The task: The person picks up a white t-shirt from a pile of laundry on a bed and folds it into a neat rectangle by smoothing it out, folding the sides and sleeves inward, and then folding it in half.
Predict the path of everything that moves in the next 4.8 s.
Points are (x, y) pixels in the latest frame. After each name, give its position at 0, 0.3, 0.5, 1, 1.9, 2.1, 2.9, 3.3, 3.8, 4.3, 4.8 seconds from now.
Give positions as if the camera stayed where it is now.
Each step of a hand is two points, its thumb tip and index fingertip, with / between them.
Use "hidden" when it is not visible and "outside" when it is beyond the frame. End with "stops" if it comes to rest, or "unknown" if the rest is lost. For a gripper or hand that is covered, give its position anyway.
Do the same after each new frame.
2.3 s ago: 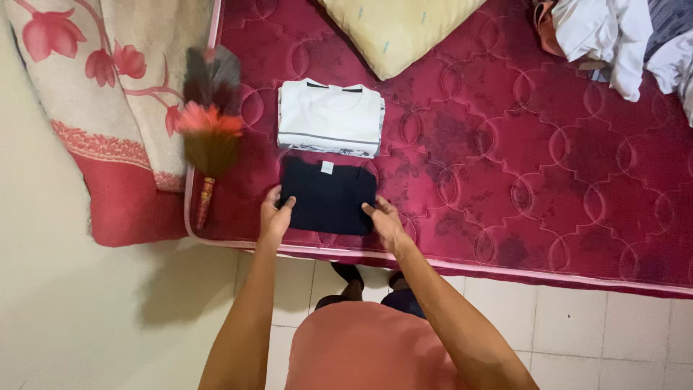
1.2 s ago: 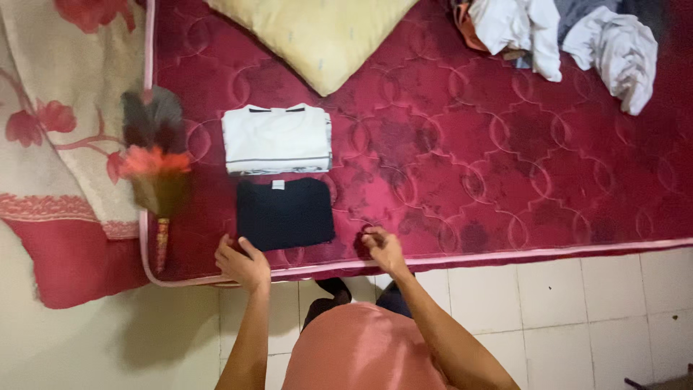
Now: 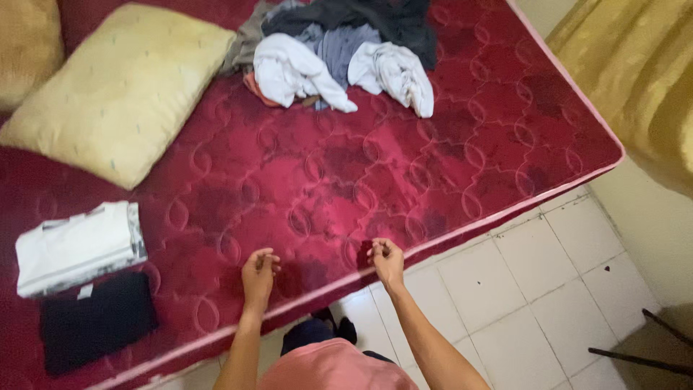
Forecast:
white t-shirt with black print: (394, 74) (394, 74) (394, 74) (394, 74) (394, 82) (388, 82) (384, 155) (374, 180) (367, 164) (375, 168) (381, 167)
left hand: (269, 256)/(273, 252) (293, 228)/(297, 228) (299, 215)/(304, 216) (331, 184)/(333, 184) (345, 157)/(345, 158) (361, 147)/(358, 147) (365, 165)/(362, 166) (350, 179)/(351, 176) (403, 185)/(384, 161) (398, 152)/(397, 149) (386, 170)/(361, 153)
right hand: (376, 243)/(372, 242) (393, 218)/(390, 216) (400, 204)/(396, 203) (430, 162)/(426, 162) (415, 113)/(418, 110) (404, 108)/(399, 106) (383, 189)/(381, 197) (398, 178)/(410, 177) (393, 154)/(387, 159) (388, 173)/(398, 156) (410, 143)/(405, 134)

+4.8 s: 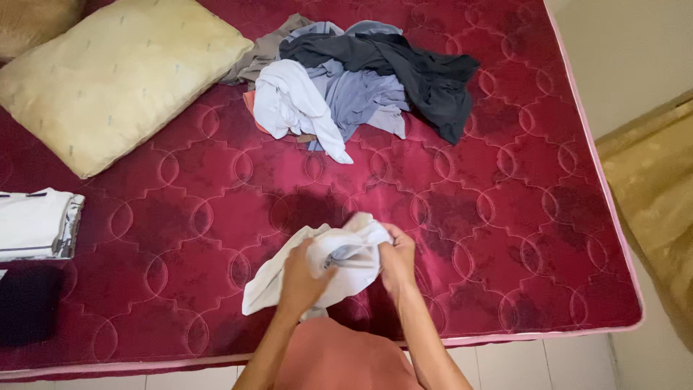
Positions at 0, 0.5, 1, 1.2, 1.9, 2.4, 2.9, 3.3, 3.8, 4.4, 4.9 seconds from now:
white t-shirt with black print: (330, 261) (326, 268) (326, 269) (325, 270) (326, 270) (327, 273) (327, 273) (328, 274) (321, 272) (310, 269) (328, 267)
left hand: (333, 268)/(312, 239) (342, 253)/(340, 249) (321, 253)/(323, 238) (323, 257)/(331, 246) (321, 261)/(324, 245) (328, 275)/(335, 259) (332, 265)/(336, 253) (332, 259)/(328, 255) (326, 244)/(333, 254) (282, 228)/(289, 248) (329, 274)/(315, 246)
right hand: (375, 241)/(372, 228) (369, 253)/(363, 240) (362, 270)/(348, 250) (348, 276)/(340, 254) (345, 273)/(347, 253) (355, 265)/(348, 254) (354, 258)/(353, 253) (350, 258)/(356, 238) (343, 256)/(340, 252) (345, 269)/(353, 261) (367, 230)/(355, 236)

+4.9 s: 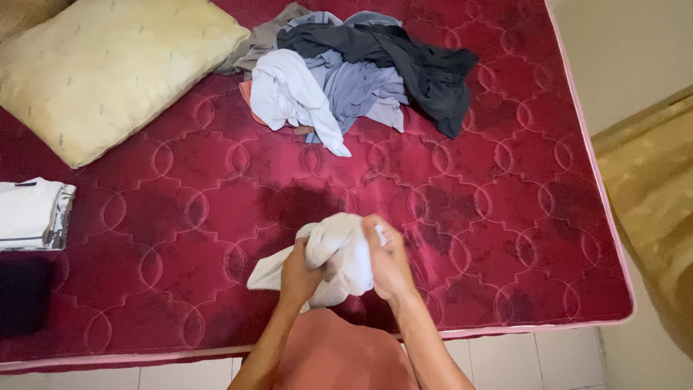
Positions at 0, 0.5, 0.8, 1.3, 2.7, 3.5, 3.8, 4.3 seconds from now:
white t-shirt with black print: (328, 259) (342, 232) (330, 245) (334, 244) (331, 248) (338, 256) stops
left hand: (327, 266)/(313, 237) (249, 233)/(256, 230) (279, 244)/(286, 220) (330, 250)/(320, 242) (298, 236)/(300, 228) (320, 246)/(323, 239) (333, 276)/(331, 258) (326, 258)/(336, 246)
right hand: (368, 223)/(355, 229) (461, 207)/(446, 211) (389, 249)/(402, 241) (340, 260)/(332, 235) (345, 264)/(347, 249) (349, 263)/(347, 245) (358, 257)/(352, 243) (350, 258)/(344, 248)

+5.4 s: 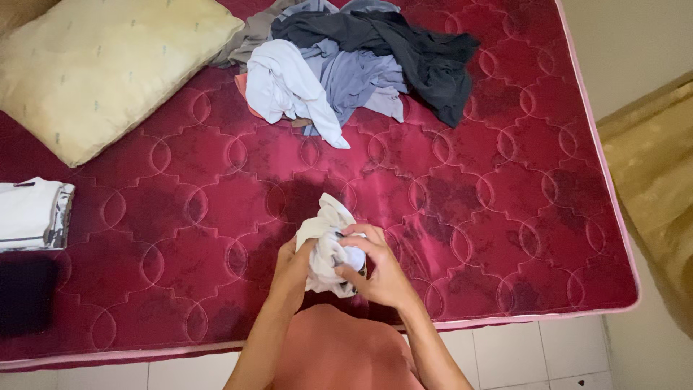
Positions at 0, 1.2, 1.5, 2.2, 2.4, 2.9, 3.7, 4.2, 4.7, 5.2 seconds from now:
white t-shirt with black print: (329, 247) (335, 252) (334, 251) (334, 246) (333, 246) (328, 258) (367, 237) (333, 245) (329, 247) (314, 239)
left hand: (315, 237)/(325, 231) (310, 241)/(301, 229) (346, 262)/(341, 237) (346, 269)/(338, 249) (336, 268)/(337, 253) (314, 249)/(319, 245) (303, 269)/(303, 256) (309, 253)/(313, 236) (308, 253)/(306, 237) (296, 247)/(282, 223)
right hand: (342, 267)/(341, 246) (374, 231)/(372, 213) (354, 253)/(351, 234) (345, 265)/(338, 244) (351, 265)/(341, 246) (352, 264)/(349, 233) (455, 205)/(450, 189) (369, 240)/(373, 226) (337, 259)/(329, 247) (338, 250)/(339, 240)

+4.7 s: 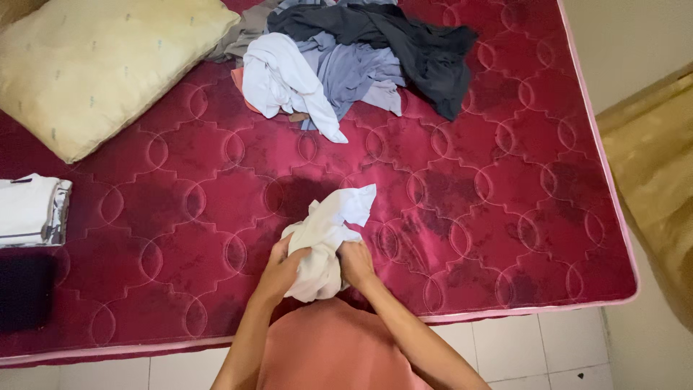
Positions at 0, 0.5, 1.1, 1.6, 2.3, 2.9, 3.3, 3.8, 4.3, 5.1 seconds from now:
white t-shirt with black print: (327, 243) (311, 235) (325, 248) (324, 253) (328, 244) (322, 244) (329, 246) (331, 248) (323, 242) (331, 252)
left hand: (306, 249)/(304, 233) (293, 242)/(279, 219) (303, 240)/(304, 226) (318, 249)/(323, 241) (304, 235)/(303, 226) (337, 251)/(337, 244) (335, 237)/(335, 230) (325, 232)/(328, 225) (354, 257)/(346, 243) (314, 238)/(314, 226)
right hand: (335, 256)/(327, 243) (336, 246)/(336, 236) (373, 230)/(368, 232) (344, 249)/(341, 235) (360, 240)/(355, 233) (367, 226)/(363, 223) (348, 260)/(350, 231) (351, 257)/(349, 230) (359, 246)/(354, 233) (360, 241)/(364, 233)

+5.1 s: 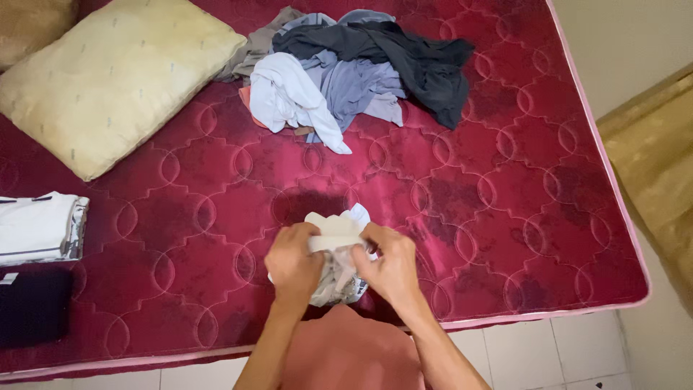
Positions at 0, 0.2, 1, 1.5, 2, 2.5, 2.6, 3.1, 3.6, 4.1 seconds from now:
white t-shirt with black print: (332, 257) (328, 256) (323, 247) (338, 244) (337, 243) (337, 247) (336, 248) (339, 242) (351, 234) (334, 237)
left hand: (315, 244)/(315, 232) (277, 241)/(278, 228) (233, 259)/(238, 252) (317, 248)/(315, 264) (326, 262)/(333, 248) (336, 265)/(328, 258) (334, 266)/(330, 257) (301, 279)/(301, 265) (297, 249)/(299, 247) (219, 257)/(223, 246)
right hand: (360, 245)/(364, 237) (383, 224)/(392, 229) (448, 201)/(451, 202) (345, 256)/(342, 252) (337, 260)/(342, 261) (356, 254)/(355, 242) (359, 250)/(357, 240) (431, 208)/(432, 197) (470, 199)/(477, 189) (482, 196)/(486, 190)

